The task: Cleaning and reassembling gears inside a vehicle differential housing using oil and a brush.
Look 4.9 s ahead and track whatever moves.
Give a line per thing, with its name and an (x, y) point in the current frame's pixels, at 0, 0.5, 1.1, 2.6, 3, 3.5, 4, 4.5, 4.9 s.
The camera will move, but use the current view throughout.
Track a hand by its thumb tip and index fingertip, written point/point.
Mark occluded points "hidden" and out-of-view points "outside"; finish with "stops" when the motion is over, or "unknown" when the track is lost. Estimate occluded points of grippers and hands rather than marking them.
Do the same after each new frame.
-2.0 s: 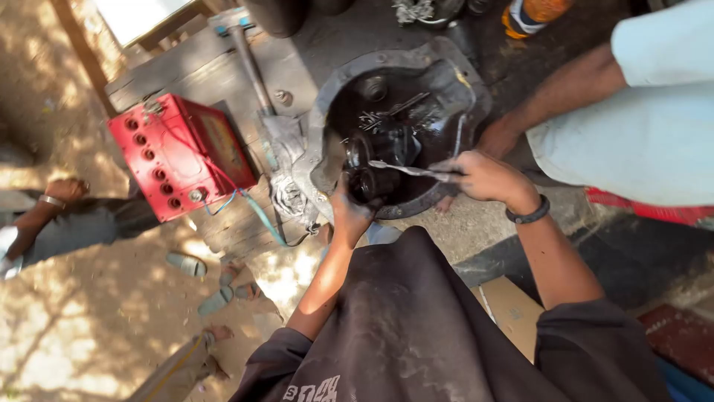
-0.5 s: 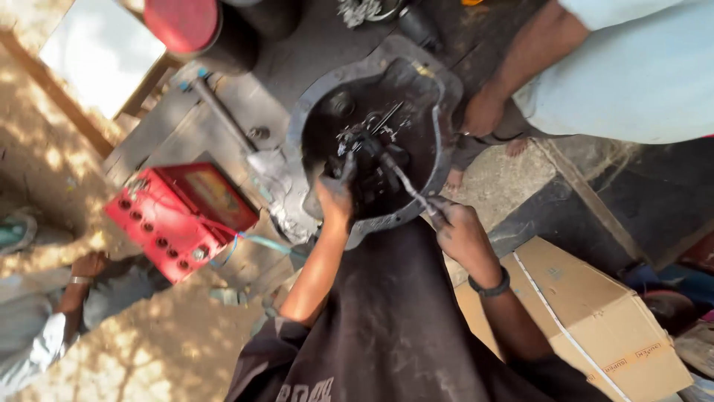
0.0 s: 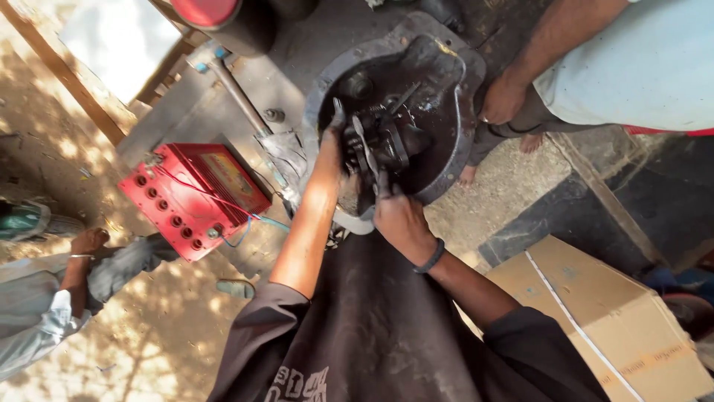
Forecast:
greasy toothbrush: (366, 147) (364, 166) (355, 150) (392, 160) (367, 167) (359, 157) (362, 169) (340, 153) (335, 167)
black metal differential gear carrier: (377, 147) (370, 149) (374, 137) (350, 147) (352, 135) (355, 125) (360, 121) (348, 127) (337, 131)
left hand: (339, 111)/(362, 124) (330, 117)/(355, 112) (323, 114)/(351, 108) (348, 153)/(355, 149) (329, 139)/(344, 147) (344, 139)/(344, 135) (343, 136)/(343, 132) (325, 127)/(341, 124) (315, 129)/(338, 128)
right hand: (387, 199)/(389, 166) (381, 206)/(383, 173) (377, 200)/(381, 185) (416, 180)/(406, 159) (384, 201)/(374, 173) (376, 203)/(371, 180) (377, 194)/(366, 174) (365, 176)/(353, 160) (357, 193)/(355, 182)

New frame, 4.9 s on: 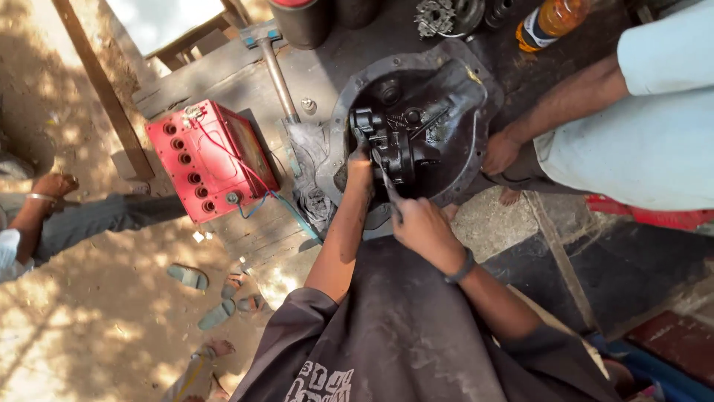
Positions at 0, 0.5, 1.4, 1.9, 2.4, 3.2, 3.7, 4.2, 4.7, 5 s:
greasy toothbrush: (386, 179) (391, 179) (477, 228) (472, 219) (484, 200) (479, 138) (454, 159) (424, 185) (417, 149) (415, 147)
black metal differential gear carrier: (383, 148) (383, 155) (397, 171) (417, 164) (414, 162) (389, 162) (399, 169) (402, 147) (394, 142) (390, 139)
left hand: (365, 139)/(384, 146) (362, 147)/(376, 152) (393, 171)/(383, 173) (408, 151)/(411, 152) (428, 175)/(421, 168) (365, 159)/(367, 142) (376, 164)/(383, 159) (387, 138)/(396, 145) (402, 140)/(387, 153) (389, 139)/(396, 123)
right hand: (398, 210)/(398, 198) (405, 205)/(400, 190) (485, 256)/(485, 232) (480, 242)/(481, 220) (488, 224)/(493, 212) (454, 166)/(462, 171) (441, 187)/(447, 185) (436, 212)/(430, 184) (414, 194)/(419, 177) (406, 191)/(414, 170)

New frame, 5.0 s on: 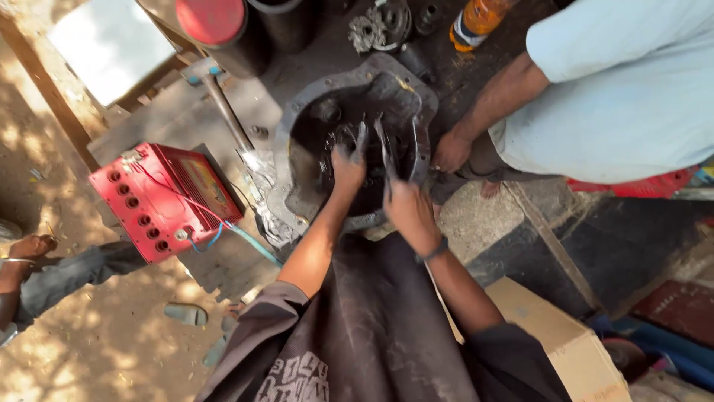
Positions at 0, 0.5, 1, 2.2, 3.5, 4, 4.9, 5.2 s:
greasy toothbrush: (386, 151) (379, 162) (377, 182) (410, 107) (414, 72) (304, 96) (302, 108) (302, 108)
black metal differential gear carrier: (363, 147) (375, 143) (371, 146) (368, 145) (373, 149) (366, 146) (385, 145) (386, 147)
plastic bottle of amber liquid with blue cap: (483, 16) (483, 16) (483, 16) (483, 16) (483, 16) (483, 16) outside outside
left hand: (362, 148)/(365, 131) (368, 138)/(370, 124) (367, 135)/(364, 135) (365, 127)/(358, 139) (379, 140)/(368, 145) (379, 136)/(370, 147) (389, 148)/(383, 131) (386, 154)/(384, 138)
right hand: (387, 194)/(390, 173) (377, 187)/(381, 180) (384, 210)/(383, 195) (433, 111)/(435, 103) (419, 72)/(423, 65) (301, 87)/(289, 80) outside outside

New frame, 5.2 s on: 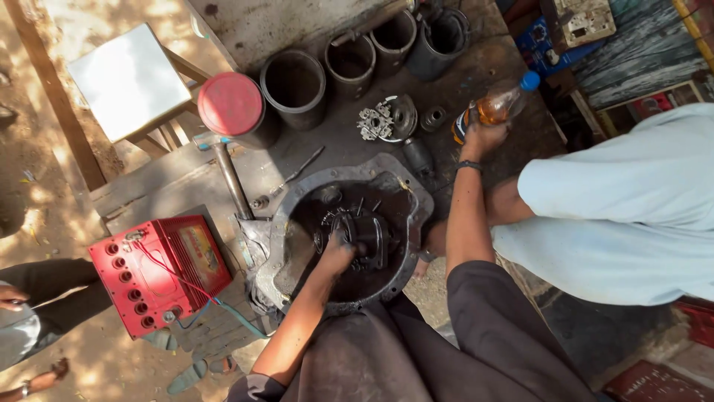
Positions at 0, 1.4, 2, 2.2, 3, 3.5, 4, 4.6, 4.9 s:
black metal differential gear carrier: (361, 239) (346, 247) (339, 252) (335, 241) (316, 255) (324, 248) (325, 257) (327, 274) (328, 272)
plastic bottle of amber liquid with blue cap: (493, 108) (462, 299) (472, 344) (480, 342) (480, 305) (491, 326) (478, 305) (456, 276) (451, 276)
left hand: (359, 247)/(361, 229) (343, 239)/(345, 231) (325, 252)/(335, 248) (306, 248)/(316, 237) (272, 273)/(301, 262) (330, 267)/(326, 255) (329, 293)/(326, 281) (321, 303)/(325, 292) (318, 300)/(321, 293)
right hand: (473, 103)/(501, 113) (419, 299)/(416, 261) (425, 324)/(420, 270) (426, 321)/(417, 276) (426, 297)/(411, 255) (439, 315)/(424, 269) (425, 280)/(410, 244) (400, 261)/(382, 227) (399, 264)/(378, 227)

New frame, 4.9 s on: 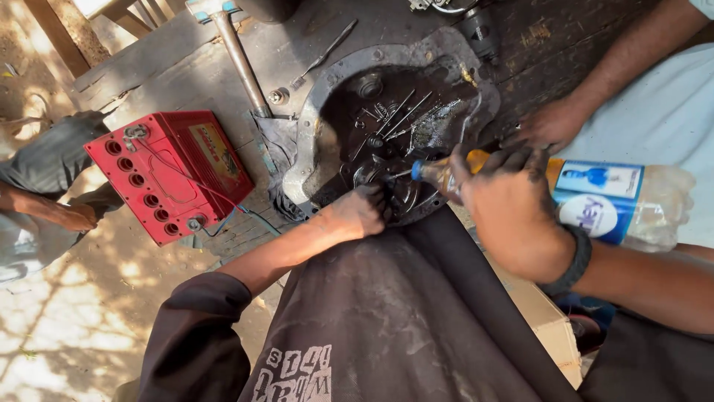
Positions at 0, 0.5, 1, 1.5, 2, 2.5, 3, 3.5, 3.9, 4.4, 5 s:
black metal differential gear carrier: (383, 183) (379, 163) (384, 176) (382, 174) (388, 173) (387, 181) (391, 185) stops
plastic bottle of amber liquid with blue cap: (558, 194) (538, 196) (516, 178) (505, 181) (503, 182) (510, 194) (525, 222) (573, 242) (589, 223) (566, 194) (565, 183)
left hand: (371, 213)/(376, 206) (363, 179)/(373, 171) (380, 199)/(382, 192) (378, 208)/(387, 182) (364, 197)/(367, 155) (372, 209)/(366, 148) (369, 214)/(368, 152) (375, 211)/(369, 155) (375, 209)/(372, 157) (382, 210)/(372, 157) (385, 205)/(373, 155)
right hand: (490, 179)/(467, 131) (477, 180)/(455, 137) (457, 168)/(442, 123) (445, 176)/(424, 131) (446, 177)/(429, 135) (448, 189)/(432, 144) (461, 214)/(445, 174) (506, 228)/(483, 188) (516, 210)/(501, 167) (497, 189)/(478, 143) (488, 181)/(468, 138)

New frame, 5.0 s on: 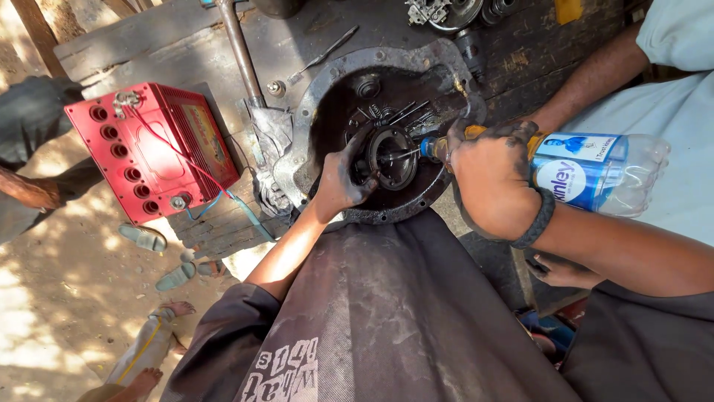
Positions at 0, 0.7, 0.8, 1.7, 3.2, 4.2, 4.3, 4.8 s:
plastic bottle of amber liquid with blue cap: (549, 168) (592, 185) (587, 188) (531, 182) (527, 193) (477, 182) (480, 206) (600, 190)
left hand: (374, 177)/(369, 123) (375, 177)/(369, 124) (375, 178)/(370, 125) (377, 174)/(370, 122) (375, 178)/(373, 124) (378, 182)/(367, 131) (379, 184)/(368, 132) (378, 193)/(373, 128)
right hand: (477, 162)/(463, 118) (523, 171)/(515, 130) (519, 170)/(514, 131) (472, 177)/(470, 157) (466, 179)/(452, 138) (472, 209)/(485, 149) (468, 217)/(491, 167) (571, 187)/(653, 177)

